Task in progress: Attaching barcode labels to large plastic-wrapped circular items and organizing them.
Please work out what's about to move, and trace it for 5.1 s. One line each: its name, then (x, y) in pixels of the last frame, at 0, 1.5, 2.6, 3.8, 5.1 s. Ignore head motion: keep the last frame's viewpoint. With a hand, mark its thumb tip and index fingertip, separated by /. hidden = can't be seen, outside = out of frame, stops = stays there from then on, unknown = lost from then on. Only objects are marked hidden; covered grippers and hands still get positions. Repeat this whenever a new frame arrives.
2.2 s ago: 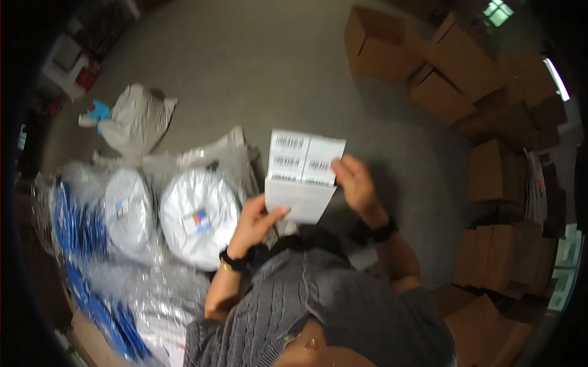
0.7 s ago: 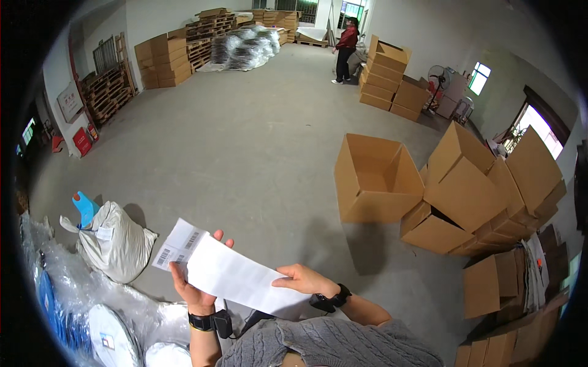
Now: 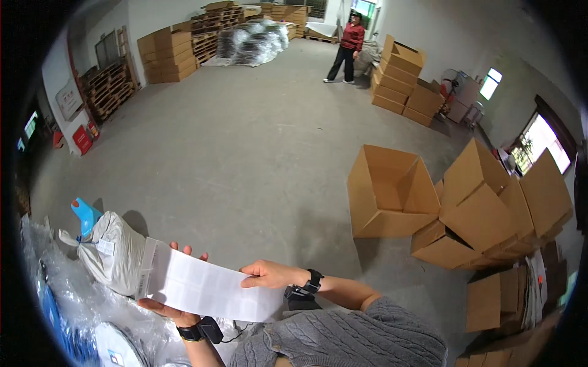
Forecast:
barcode label sheet: (207, 287) (186, 245) (208, 268) (257, 356) outside
left hand: (141, 304)/(157, 245) (130, 250)/(163, 214) (223, 336)/(223, 325) outside/(197, 353) unknown
right hand: (242, 284)/(241, 285) (240, 212)/(242, 204) (190, 239)/(185, 241) (249, 366)/outside outside

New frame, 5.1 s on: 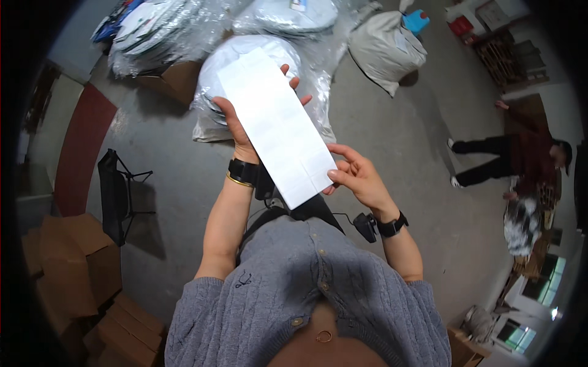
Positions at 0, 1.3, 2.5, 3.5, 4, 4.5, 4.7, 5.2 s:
barcode label sheet: (276, 128) (142, 80) (139, 49) (111, 24) (116, 25) (120, 21) (124, 21) (116, 23)
left hand: (214, 101)/(279, 69) (110, 98)/(160, 65) (131, 46)/(133, 28) (120, 15)/(119, 18) (123, 17)/(121, 20) (126, 13)/(125, 17) (131, 11)/(129, 16) (121, 16)/(119, 20)
right hand: (332, 173)/(324, 149) (184, 45)/(177, 39) (132, 46)/(137, 45) (120, 15)/(122, 17) (124, 17)/(126, 18) (127, 13)/(129, 15) (131, 11)/(136, 15) (124, 15)/(128, 19)

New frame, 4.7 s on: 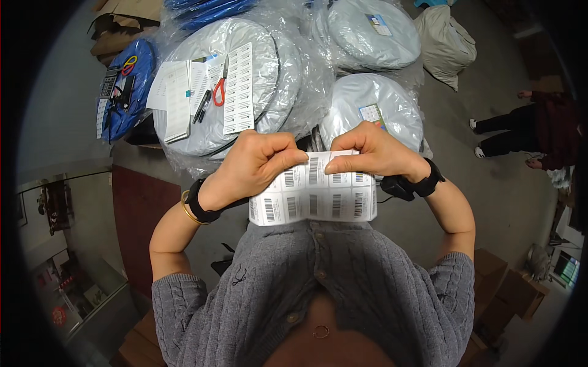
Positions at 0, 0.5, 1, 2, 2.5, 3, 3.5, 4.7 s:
barcode label sheet: (313, 193) (306, 210) (376, 168) (409, 170) (334, 103) (269, 92) (282, 55) (230, 43)
folded barcode label strip: hidden hidden (177, 156) (208, 143) (224, 186) (225, 183) (235, 176) (235, 137)
left hand: (303, 159)/(292, 163) (297, 187)/(285, 188) (153, 124)/(155, 132) (212, 101)/(203, 110) (248, 110)/(262, 126) (254, 103)/(261, 134) (263, 100)/(277, 107) (218, 69)/(233, 102)
right hand: (330, 172)/(332, 170) (321, 189)/(323, 186) (379, 142)/(380, 147) (443, 104)/(421, 134) (350, 40)/(332, 54) (280, 53)/(275, 37) (255, 135)/(247, 127) (397, 163)/(395, 157)

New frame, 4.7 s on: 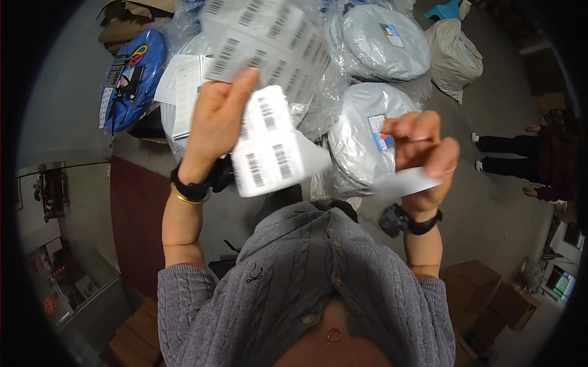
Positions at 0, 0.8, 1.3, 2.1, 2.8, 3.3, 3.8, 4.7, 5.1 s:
barcode label sheet: (266, 46) (374, 88) (412, 152) (463, 190) (517, 194) (526, 154) (499, 111) (431, 65) (430, 66)
folded barcode label strip: (271, 147) (210, 60) (260, 104) hidden hidden hidden hidden hidden hidden
small barcode sticker: (404, 183) (429, 78) (466, 149) (487, 258) (531, 204) (532, 128) (481, 57) (373, 31) (388, 32)
left hand: (252, 72)/(262, 108) (204, 50)/(202, 30) (296, 97)/(306, 70) (457, 201)/(459, 188) (515, 189)/(513, 186) (524, 155)/(521, 153) (498, 113)/(493, 113) (428, 68)/(428, 69) (429, 70)/(429, 72)
right hand: (430, 186)/(427, 179) (389, 106)/(430, 83) (426, 178)/(468, 160) (500, 262)/(503, 259) (539, 206)/(539, 203) (540, 129)/(540, 127) (493, 57)/(492, 55) (383, 21)/(381, 21) (395, 19)/(392, 19)

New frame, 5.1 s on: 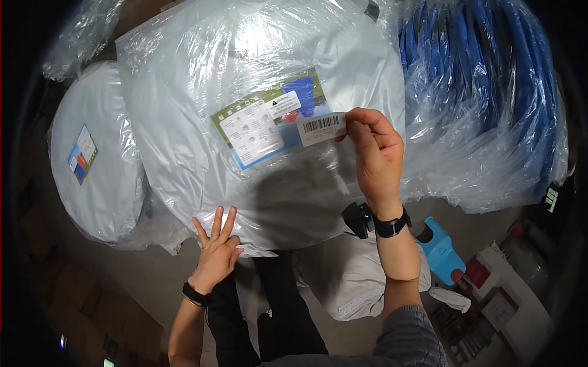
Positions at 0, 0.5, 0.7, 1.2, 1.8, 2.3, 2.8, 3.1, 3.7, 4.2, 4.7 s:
barcode label sheet: (255, 251) (256, 251) (257, 251) (258, 251) (258, 251) (191, 205) (183, 210) (93, 255) (113, 294) (142, 301) (163, 306)
small barcode sticker: (322, 128) (325, 125) (323, 126) (323, 90) (316, 90) (328, 87) (320, 129) (265, 130) (151, 144) (90, 160) (90, 160)
small barcode sticker: hidden hidden hidden hidden hidden hidden hidden hidden (114, 261) (148, 281) (170, 283)
plastic-wrapped round white package: (266, 117) (266, 117) (266, 117) (266, 117) (266, 117) (273, 119) (253, 143) (149, 189) (104, 172) stops
right hand: (351, 125)/(344, 114) (361, 124)/(354, 110) (359, 126)/(351, 112) (328, 90)/(336, 82) (318, 101)/(343, 71) (389, 132)/(407, 119) (367, 191)/(368, 182) (257, 217)/(261, 202) (125, 281)/(113, 249) (158, 298)/(142, 275) (179, 301)/(169, 302)

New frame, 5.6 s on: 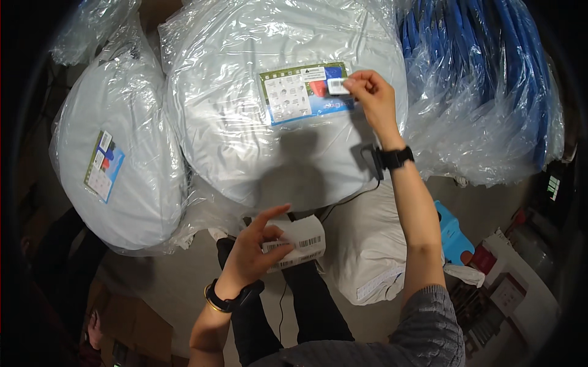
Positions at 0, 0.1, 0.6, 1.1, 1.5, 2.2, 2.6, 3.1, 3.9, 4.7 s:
barcode label sheet: (296, 243) (299, 242) (302, 240) (262, 225) (231, 193) (223, 195) (173, 261) (113, 272) (194, 258) (288, 208)
small barcode sticker: (338, 86) (339, 75) (337, 76) (337, 76) (337, 80) (338, 88) (292, 174) (215, 174) (91, 180) hidden
plastic-wrapped round white package: (289, 96) (289, 96) (289, 96) (288, 96) (287, 98) (286, 105) (238, 153) (112, 162) (120, 165) (120, 165)
left hand: (289, 250)/(285, 209) (293, 249)/(288, 210) (294, 248)/(290, 210) (248, 229)/(247, 218) (205, 191)/(201, 193) (209, 175)/(207, 173) (153, 241)/(147, 237) (109, 285)/(105, 283) (191, 264)/(184, 248) (264, 202)/(272, 192)
right hand: (346, 84)/(350, 80) (346, 72)/(349, 69) (367, 81)/(391, 70) (387, 100)/(397, 100) (320, 108)/(331, 73) (391, 112)/(394, 113) (360, 195)/(358, 189) (158, 130)/(184, 99) (224, 260)/(208, 235) (315, 191)/(318, 184)

